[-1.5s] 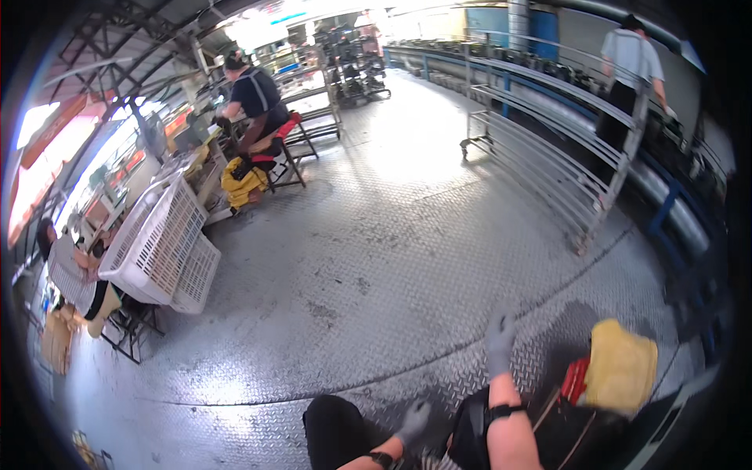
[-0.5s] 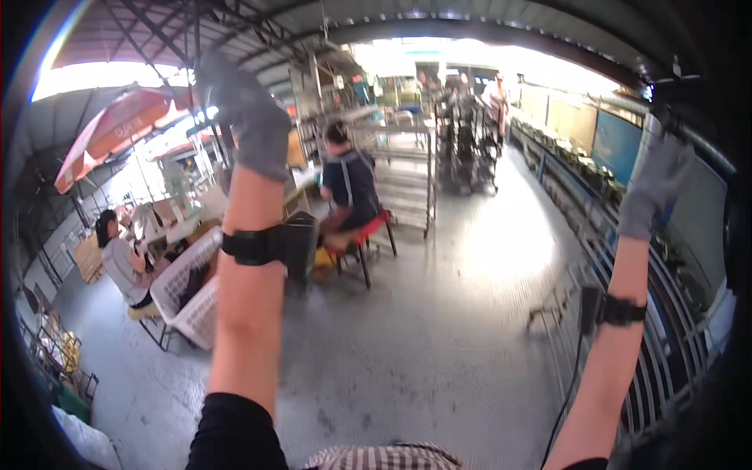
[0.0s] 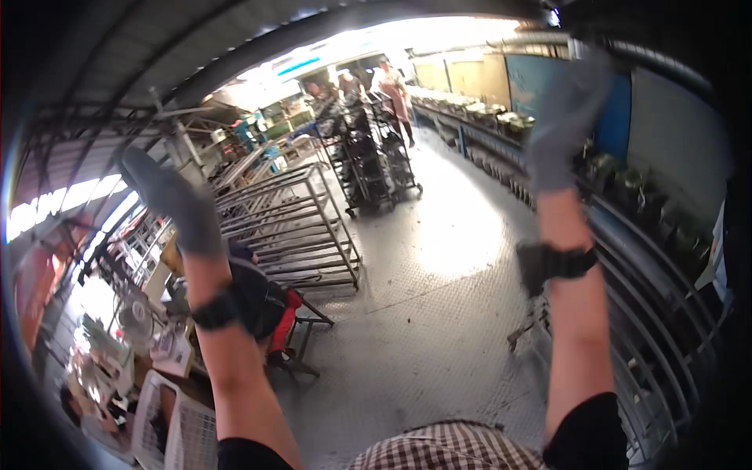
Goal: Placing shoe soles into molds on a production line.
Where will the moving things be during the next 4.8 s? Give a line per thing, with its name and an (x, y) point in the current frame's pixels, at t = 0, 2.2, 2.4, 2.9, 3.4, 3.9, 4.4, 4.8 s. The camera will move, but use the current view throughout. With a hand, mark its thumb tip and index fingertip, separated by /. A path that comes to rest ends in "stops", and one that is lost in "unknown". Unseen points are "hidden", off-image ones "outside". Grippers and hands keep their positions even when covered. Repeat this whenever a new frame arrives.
left hand: (258, 132)/(233, 102) (416, 132)/(412, 135) (406, 146)/(404, 150) (404, 143)/(403, 146) (408, 135)/(407, 139) (380, 79)/(374, 76) (381, 94)/(379, 97) (383, 100)/(384, 102)
right hand: (487, 95)/(512, 67) (432, 127)/(431, 129) (422, 132)/(421, 136) (420, 140)/(419, 143) (423, 145)/(425, 147) (420, 142)/(420, 145) stops

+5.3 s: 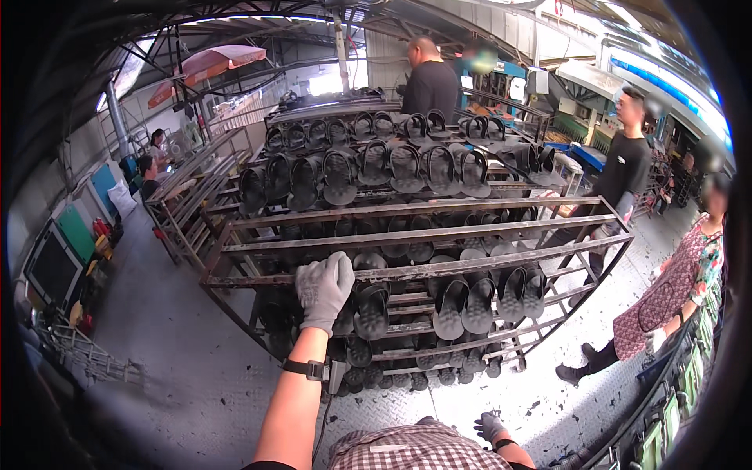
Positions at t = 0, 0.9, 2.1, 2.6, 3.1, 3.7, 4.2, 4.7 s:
black sandal upper with blue insole: hidden hidden hidden (365, 452) outside outside outside outside
black sandal upper with blue insole: hidden hidden hidden (363, 437) outside hidden hidden outside
black sandal upper with blue insole: hidden hidden hidden (416, 404) outside (238, 412) (253, 407) (217, 434)
black sandal upper with blue insole: hidden hidden hidden hidden (301, 462) (245, 385) (256, 382) (205, 413)
left hand: (345, 261)/(342, 258) (320, 431)/(307, 427) (375, 364)/(372, 363) (365, 451)/(361, 454) outside outside outside outside
right hand: (482, 416)/(477, 415) (467, 402)/(467, 404) (407, 361)/(411, 368) (421, 419)/(425, 419) (316, 462)/(318, 459) (265, 412)/(253, 392) (271, 408)/(281, 402) (223, 424)/(217, 414)

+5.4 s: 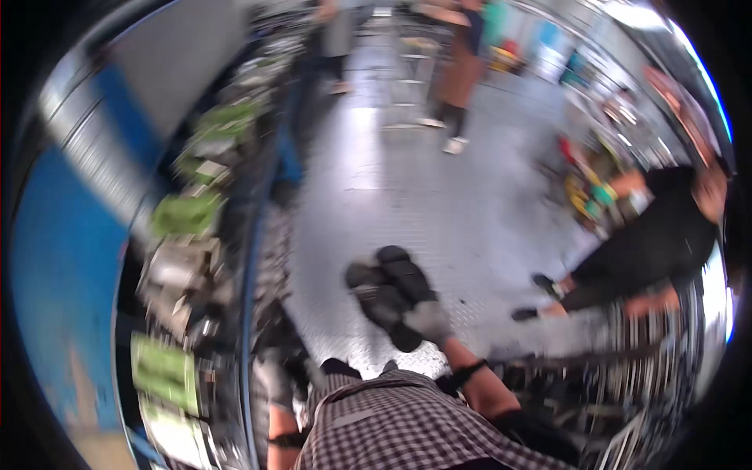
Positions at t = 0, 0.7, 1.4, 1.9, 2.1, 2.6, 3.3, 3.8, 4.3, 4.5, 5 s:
black sandal upper with blue insole: (273, 341) (254, 243) (233, 253) (191, 167) (196, 147) (191, 172) (151, 275) (189, 298) (173, 284) (162, 278) (162, 259)
black sandal upper with blue insole: hidden hidden (250, 226) (204, 143) (211, 122) hidden hidden hidden hidden (198, 129) (215, 127)
black sandal upper with blue insole: (378, 303) (510, 137) (315, 195) (255, 131) (234, 106) hidden hidden hidden hidden (229, 108) (229, 108)
black sandal upper with blue insole: (408, 280) (534, 125) (319, 163) (259, 105) (241, 83) hidden hidden hidden hidden hidden (230, 89)
left hand: (280, 347)/(284, 346) (253, 237)/(260, 234) (233, 260)/(240, 253) (202, 156)/(198, 160) (218, 130)/(216, 146) (200, 174)/(200, 175) (175, 301)/(184, 295) (165, 289)/(166, 294) (167, 292)/(171, 299) (166, 277)/(156, 295) (208, 155)/(208, 163)
right hand: (412, 321)/(418, 318) (521, 158)/(516, 155) (334, 187)/(326, 174) (260, 115)/(262, 109) (246, 103)/(255, 101) (223, 171)/(221, 174) (176, 276)/(165, 275) (201, 293)/(198, 281) (181, 265)/(173, 260) (209, 167)/(206, 161) (229, 124)/(232, 126)

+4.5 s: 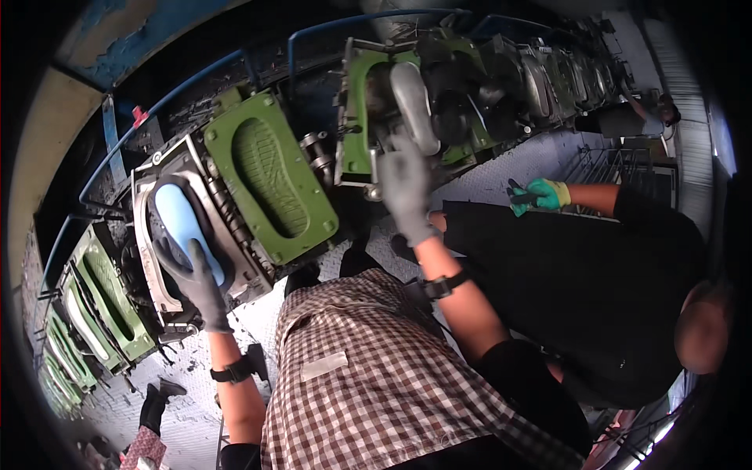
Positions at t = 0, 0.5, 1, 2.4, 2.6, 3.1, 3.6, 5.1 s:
black sandal upper with blue insole: (444, 88) (453, 86) (414, 88) (436, 97) stops
black sandal upper with blue insole: (488, 100) (488, 100) (488, 100) (486, 87) (532, 82) (555, 61) (524, 79) (549, 84)
black sandal upper with blue insole: hidden (518, 77) (518, 77) (497, 88) (553, 81) (558, 82) stops
left hand: (192, 236)/(162, 233) (400, 91)/(387, 88) (420, 158)/(398, 148) (487, 103)/(471, 75) (530, 89)/(518, 64) (526, 71)/(520, 75) (519, 108)/(514, 103) (547, 71)/(523, 58)
right hand: (386, 158)/(393, 143) (464, 104)/(461, 105) (411, 124)/(409, 117) (521, 110)/(527, 94) (571, 99)/(579, 88) (574, 84)/(573, 76) (550, 103)/(547, 93) (551, 87)/(550, 76)

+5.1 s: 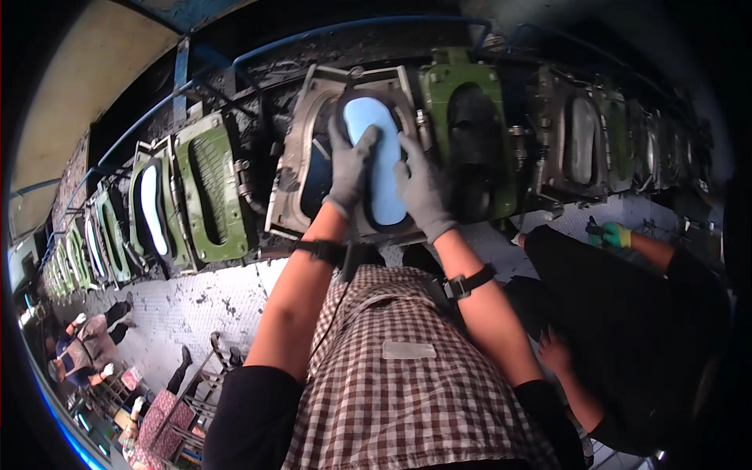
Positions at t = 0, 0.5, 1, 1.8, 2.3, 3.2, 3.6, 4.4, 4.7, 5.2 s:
black sandal upper with blue insole: (474, 147) (539, 146) (622, 121) (580, 165) (584, 137) (533, 126) stops
left hand: (378, 131)/(343, 109) (542, 165)/(538, 120) (571, 138)/(562, 132) (566, 147)/(552, 142) (572, 108)/(560, 107) (700, 278)/(696, 279) (656, 274)/(651, 280) (579, 325)/(572, 322) (510, 395)/(506, 393) (490, 370)/(494, 365)
right hand: (403, 162)/(405, 137) (548, 200)/(550, 182) (627, 156)/(629, 148) (582, 170)/(581, 155) (586, 134)/(588, 122) (666, 365)/(664, 359) (583, 378)/(580, 375) (490, 393)/(485, 386) (457, 394)/(446, 389) (437, 362)/(424, 356)

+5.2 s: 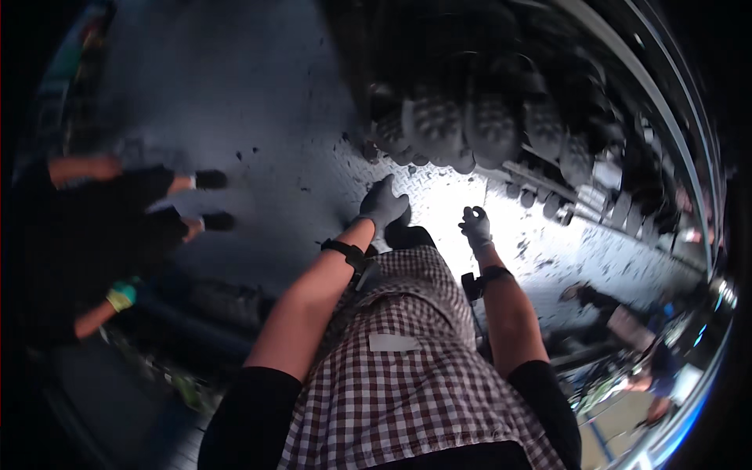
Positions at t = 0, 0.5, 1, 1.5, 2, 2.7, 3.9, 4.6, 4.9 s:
black sandal upper with blue insole: hidden (383, 151) (377, 156) (262, 362) (195, 391) (153, 390) (244, 411) (231, 417) (201, 429)
black sandal upper with gray footbed: hidden hidden (383, 142) (250, 335) (181, 370) (142, 372) (142, 372) (142, 372) (143, 360)
pair of black sandal uppers: hidden (465, 154) (457, 173) (262, 279) (150, 342) (125, 364) stops
left hand: (406, 196)/(391, 174) (419, 144)/(406, 136) (398, 147)/(393, 140) (271, 335)/(261, 339) (200, 369)/(196, 366) (148, 372)/(151, 373) (248, 407)/(260, 403) (242, 416)/(260, 421) (160, 387)/(163, 389)
right hand: (463, 207)/(470, 208) (458, 152)/(462, 154) (459, 169)/(464, 160) (290, 257)/(276, 255) (153, 325)/(146, 322) (152, 353)/(152, 355) (239, 394)/(237, 392) (176, 380)/(174, 384) (138, 343)/(127, 336)

